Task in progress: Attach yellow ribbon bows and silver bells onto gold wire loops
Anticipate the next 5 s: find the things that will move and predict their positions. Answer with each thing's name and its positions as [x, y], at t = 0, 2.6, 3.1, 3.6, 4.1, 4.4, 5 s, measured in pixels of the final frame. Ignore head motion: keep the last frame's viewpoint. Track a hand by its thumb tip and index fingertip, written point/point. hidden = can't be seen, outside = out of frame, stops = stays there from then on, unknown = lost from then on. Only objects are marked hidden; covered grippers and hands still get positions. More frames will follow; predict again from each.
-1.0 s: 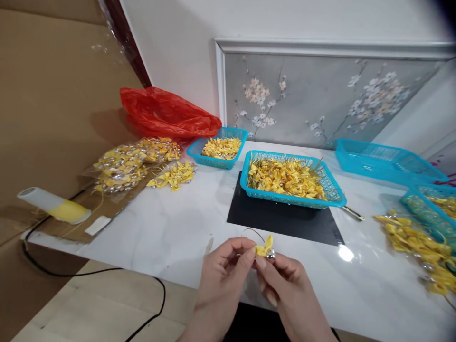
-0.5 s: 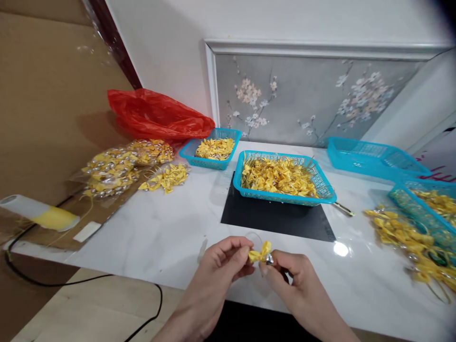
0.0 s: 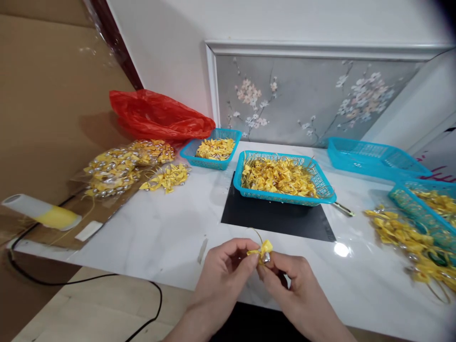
yellow ribbon bow with silver bell and gold loop: hidden hidden hidden [280, 187] [283, 249] [284, 242] [292, 252]
left hand: [261, 253]/[264, 251] [137, 195]/[136, 192] unknown

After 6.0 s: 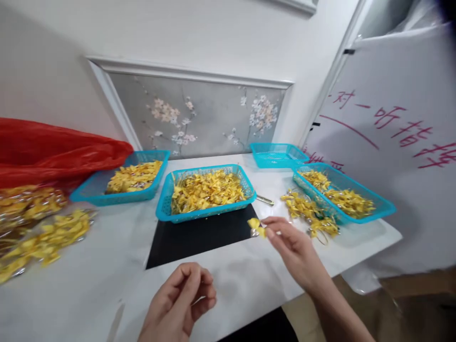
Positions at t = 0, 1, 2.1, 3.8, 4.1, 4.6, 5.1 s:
yellow ribbon bow with silver bell and gold loop: hidden [214, 204] [200, 279] hidden hidden hidden hidden
left hand: [208, 264]/[209, 280] [189, 259]/[192, 266] [194, 265]/[196, 262] unknown
right hand: [270, 229]/[267, 239] [216, 203]/[216, 203] [215, 257]/[216, 269] [251, 194]/[246, 195] [249, 190]/[253, 189] [248, 185]/[250, 185] [217, 247]/[218, 258]

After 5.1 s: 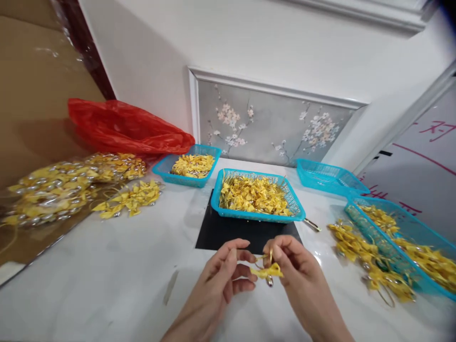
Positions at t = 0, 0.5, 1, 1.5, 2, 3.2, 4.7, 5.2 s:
yellow ribbon bow with silver bell and gold loop: [269, 272] [262, 276] [257, 265] [259, 279] [263, 282] [262, 298] [256, 302] [260, 302]
left hand: [237, 249]/[249, 247] [264, 278]/[265, 281] [256, 265]/[260, 267] [255, 278]/[253, 289] [265, 281]/[262, 303] [253, 277]/[250, 284] [248, 286]/[241, 294] [261, 304]/[253, 289]
right hand: [274, 244]/[272, 255] [264, 254]/[264, 265] [261, 272]/[258, 275] [263, 289]/[258, 294] [267, 277]/[262, 281] [268, 285]/[261, 279] [266, 300]/[265, 309] [273, 303]/[272, 312]

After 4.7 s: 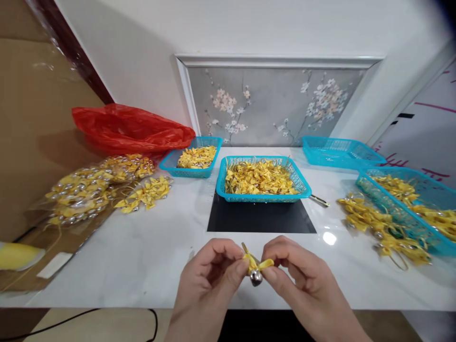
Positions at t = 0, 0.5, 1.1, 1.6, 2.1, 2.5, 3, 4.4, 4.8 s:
yellow ribbon bow with silver bell and gold loop: [256, 268] [259, 267] [261, 267] [258, 271] [254, 262] [253, 265] [258, 264] [263, 278] [262, 275]
left hand: [248, 255]/[243, 262] [261, 269]/[253, 257] [272, 273]/[268, 264] [256, 257]/[256, 275] [244, 258]/[246, 260] [246, 253]/[247, 260] [246, 258]/[250, 249] [260, 261]/[263, 274] [256, 256]/[262, 268]
right hand: [266, 266]/[265, 273] [272, 267]/[270, 274] [270, 257]/[272, 274] [265, 256]/[268, 274] [265, 268]/[270, 289] [259, 280]/[266, 278] [265, 255]/[268, 278] [265, 257]/[269, 283] [263, 253]/[266, 281]

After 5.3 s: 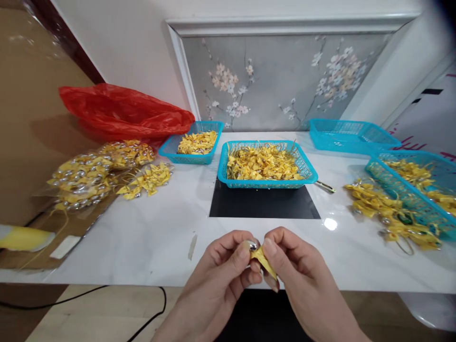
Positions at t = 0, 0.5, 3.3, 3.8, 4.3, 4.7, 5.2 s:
yellow ribbon bow with silver bell and gold loop: [260, 257] [267, 255] [246, 201] stops
yellow ribbon bow with silver bell and gold loop: hidden hidden hidden [272, 169] [269, 186] [262, 217] [267, 228]
left hand: [253, 242]/[258, 250] [265, 245]/[269, 252] [245, 194]/[245, 191] [235, 214]/[239, 212] [236, 203]/[242, 203] [262, 220]/[263, 213] [267, 224]/[272, 226]
right hand: [265, 237]/[267, 263] [279, 242]/[277, 258] unknown

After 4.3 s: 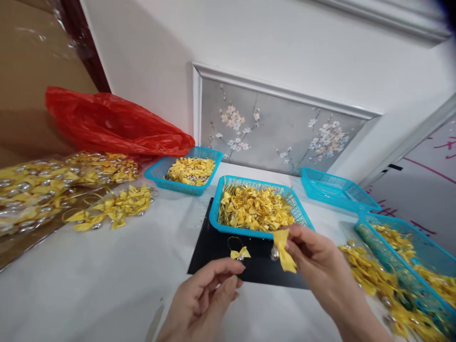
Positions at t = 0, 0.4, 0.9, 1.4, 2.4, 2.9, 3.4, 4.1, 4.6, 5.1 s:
yellow ribbon bow with silver bell and gold loop: [282, 251] [276, 304] [281, 324] [288, 339] [268, 316] [274, 320] outside outside [276, 337] outside
left hand: [243, 275]/[247, 271] [282, 319]/[281, 302] [284, 319]/[288, 320] [291, 321]/[284, 339] [270, 310]/[261, 326] [279, 338]/[272, 327] outside/[277, 337] [286, 325]/outside [286, 335]/[273, 341] outside
right hand: [278, 236]/[278, 250] [276, 291]/[267, 301] [299, 321]/[294, 341] outside outside [282, 341]/outside outside outside outside outside

